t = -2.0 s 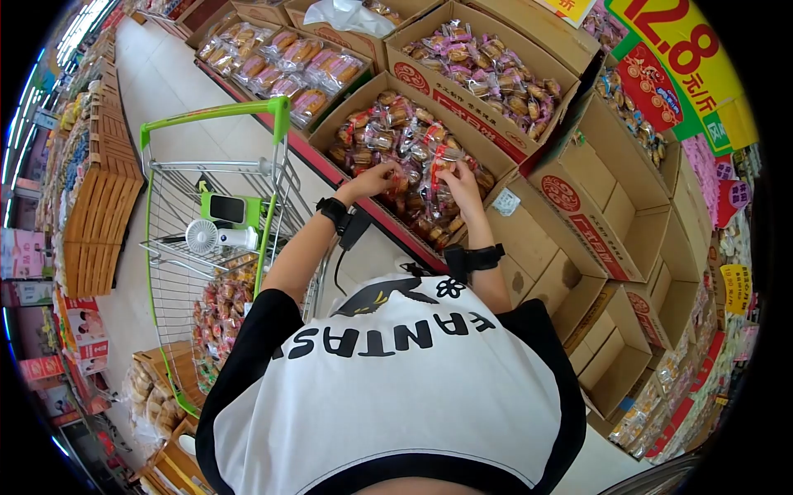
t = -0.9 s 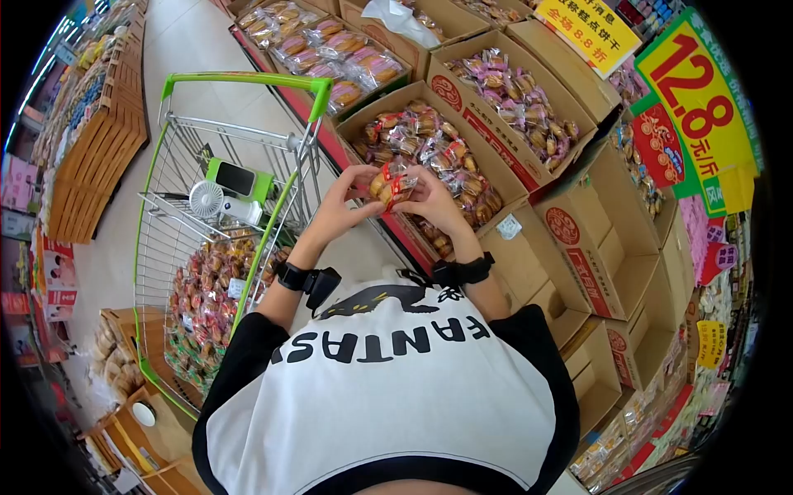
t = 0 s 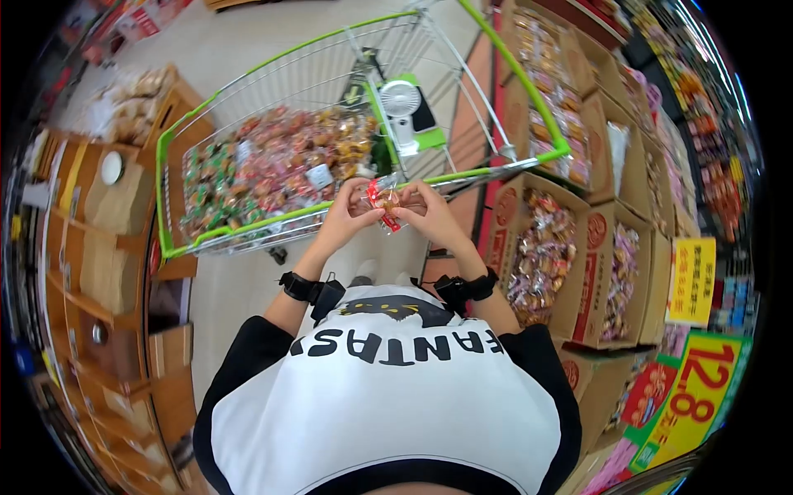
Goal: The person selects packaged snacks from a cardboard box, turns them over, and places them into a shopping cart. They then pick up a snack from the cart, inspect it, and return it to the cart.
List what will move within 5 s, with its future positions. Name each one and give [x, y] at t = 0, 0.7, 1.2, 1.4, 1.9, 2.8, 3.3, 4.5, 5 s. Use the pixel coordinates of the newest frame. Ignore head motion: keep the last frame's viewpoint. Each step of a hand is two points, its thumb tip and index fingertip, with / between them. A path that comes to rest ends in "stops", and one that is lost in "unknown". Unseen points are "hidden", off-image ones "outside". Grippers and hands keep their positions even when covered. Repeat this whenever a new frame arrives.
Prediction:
red-trimmed wrapped pastries: [387, 202] [279, 208] hidden hidden hidden hidden hidden hidden hidden
left hand: [382, 209]/[371, 180] [273, 209]/[269, 204] [256, 190]/[257, 179] [284, 197]/[289, 191] [362, 191]/[368, 188] [441, 208]/[447, 208] [466, 220]/[472, 222] [525, 271]/[524, 269] [506, 275]/[508, 268]
right hand: [397, 209]/[407, 197] [292, 197]/[297, 190] [302, 184]/[301, 167] [327, 193]/[322, 185] [399, 187]/[395, 168] [603, 467]/[624, 490] [574, 449]/[589, 483] [551, 297]/[548, 296] [542, 292]/[540, 291]

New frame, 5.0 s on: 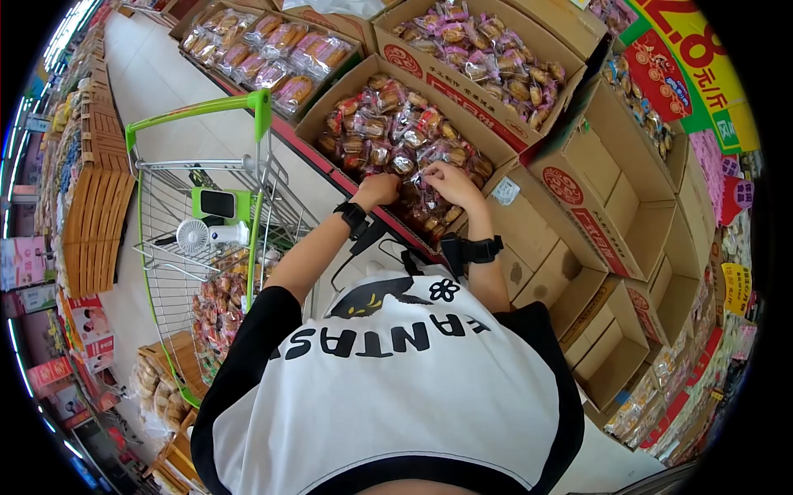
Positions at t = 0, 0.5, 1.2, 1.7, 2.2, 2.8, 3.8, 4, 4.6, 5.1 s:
left hand: [397, 194]/[395, 185] [395, 190]/[396, 186] [395, 172]/[401, 167] [384, 167]/[378, 154] [390, 183]/[381, 176] [394, 188]/[383, 181] [403, 184]/[381, 180] [396, 177]/[378, 177] [398, 200]/[399, 197] [405, 178]/[397, 182]
right hand: [426, 176]/[428, 172] [420, 181]/[421, 174] [413, 190]/[421, 162] [414, 188]/[423, 172] [415, 191]/[426, 171] [416, 192]/[424, 176] [417, 197]/[425, 178] [416, 198]/[424, 177] [417, 197]/[426, 175] [423, 190]/[431, 176]

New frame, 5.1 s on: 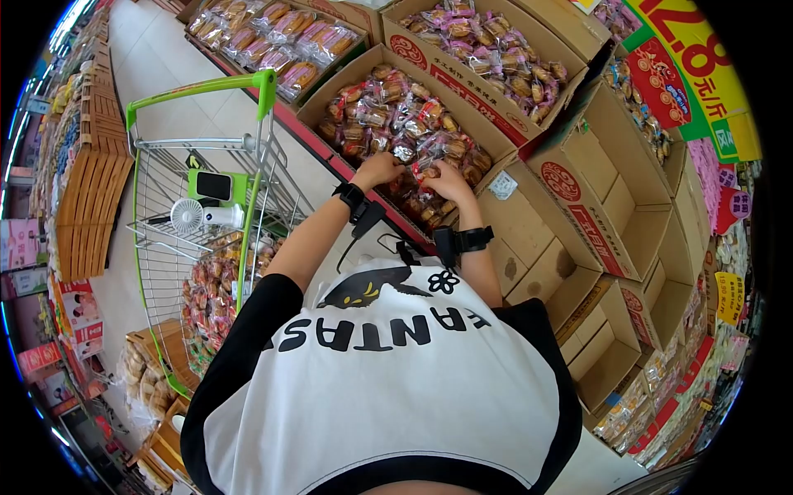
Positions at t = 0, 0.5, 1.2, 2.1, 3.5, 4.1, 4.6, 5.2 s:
red-trimmed wrapped pastries: [425, 172] [420, 168] [377, 169] [243, 271] [189, 355] hidden hidden hidden
left hand: [404, 166]/[396, 171] [402, 148]/[396, 156] [356, 138]/[353, 154] [245, 278]/[226, 262] [189, 368]/[188, 363] [216, 358]/[217, 352] [233, 313]/[234, 306] [266, 256]/[272, 248]
right hand: [422, 179]/[431, 166] [418, 177]/[421, 160] [380, 183]/[378, 158] [257, 278]/[241, 261] [186, 351]/[173, 333] [220, 329]/[213, 327] [241, 312]/[235, 310] [279, 253]/[272, 246]

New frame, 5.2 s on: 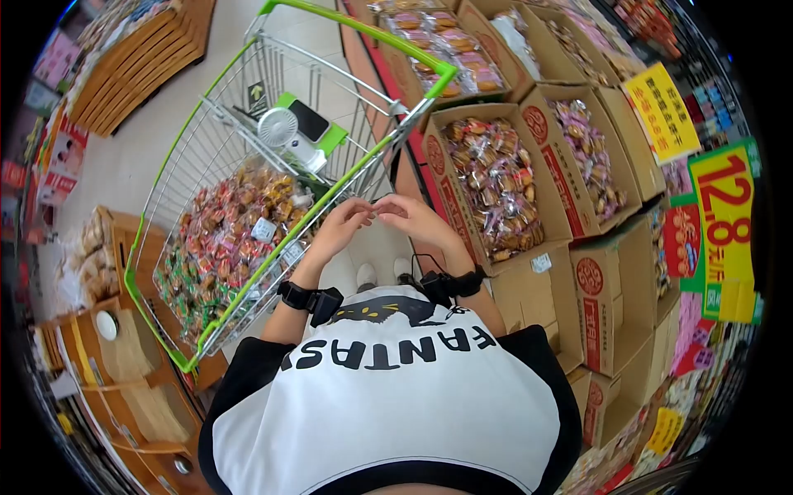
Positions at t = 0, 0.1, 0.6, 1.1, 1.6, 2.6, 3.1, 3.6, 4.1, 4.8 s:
red-trimmed wrapped pastries: hidden hidden hidden hidden hidden hidden [523, 225] [542, 216] [541, 213] [532, 191]
left hand: [365, 211]/[372, 208] [379, 209]/[385, 206] [431, 200]/[437, 201] [486, 189]/[490, 190] [510, 225]/[510, 223] [501, 247]/[508, 242] [504, 247]/[511, 242] [509, 213]/[509, 208] [524, 179]/[530, 174] [508, 196]/[520, 192]
right hand: [383, 215]/[376, 206] [397, 213]/[392, 202] [475, 203]/[473, 194] [527, 206]/[527, 203] [535, 215]/[533, 216] [521, 228]/[522, 230] [527, 219]/[532, 227] [547, 212]/[554, 223] [555, 211]/[558, 220] [548, 200]/[557, 199]

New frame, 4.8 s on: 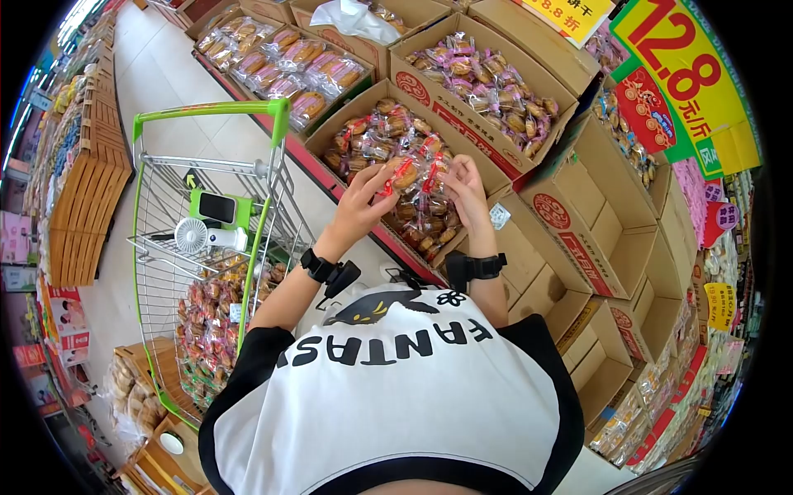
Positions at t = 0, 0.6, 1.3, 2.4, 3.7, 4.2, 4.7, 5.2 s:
red-trimmed wrapped pastries: [415, 176] [402, 192] [391, 220] [365, 223] [238, 334] [234, 361] [183, 381] hidden
left hand: [388, 198]/[393, 190] [378, 211]/[385, 205] [366, 239]/[368, 238] [348, 228]/[347, 212] [242, 348]/[240, 336] [232, 371]/[231, 361] [181, 402]/[182, 393] [220, 368]/[220, 361]
right hand: [443, 172]/[454, 163] [420, 184]/[415, 168] [413, 178]/[382, 202] [365, 217]/[360, 207] [238, 345]/[224, 313] [234, 363]/[227, 342] [191, 370]/[177, 357] [229, 351]/[224, 350]

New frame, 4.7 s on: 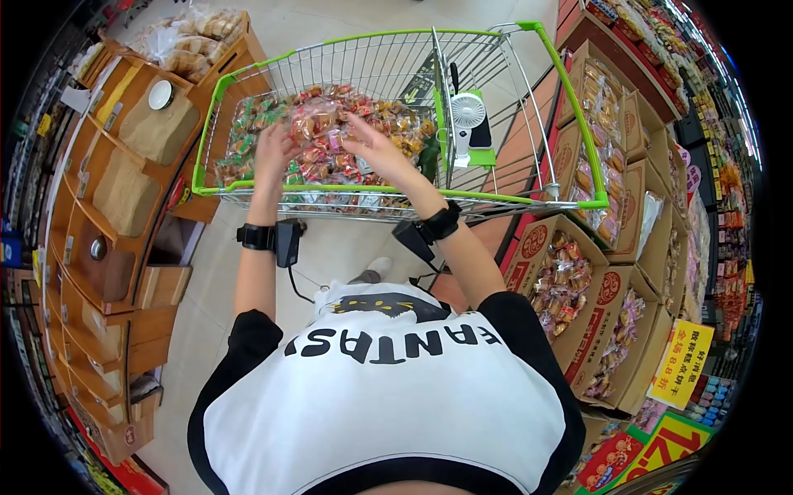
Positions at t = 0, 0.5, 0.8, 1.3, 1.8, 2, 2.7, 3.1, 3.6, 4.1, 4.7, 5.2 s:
left hand: [279, 122]/[286, 119] [344, 172]/[352, 170] [400, 192]/[409, 189] [458, 211]/[463, 210] [510, 249]/[514, 248] [530, 266]/[532, 266] [549, 295]/[560, 297] [553, 277]/[559, 277] [550, 275]/[547, 271] [575, 308]/[581, 314] [545, 290]/[557, 294] [530, 285]/[544, 290]
right hand: [345, 139]/[348, 114] [386, 189]/[378, 179] [412, 203]/[404, 194] [462, 230]/[457, 222] [514, 267]/[510, 257] [532, 284]/[528, 275] [571, 325]/[575, 317] [573, 331]/[577, 321] [571, 327]/[574, 318] [574, 320]/[566, 313] [580, 343]/[581, 341] [582, 345]/[584, 344]

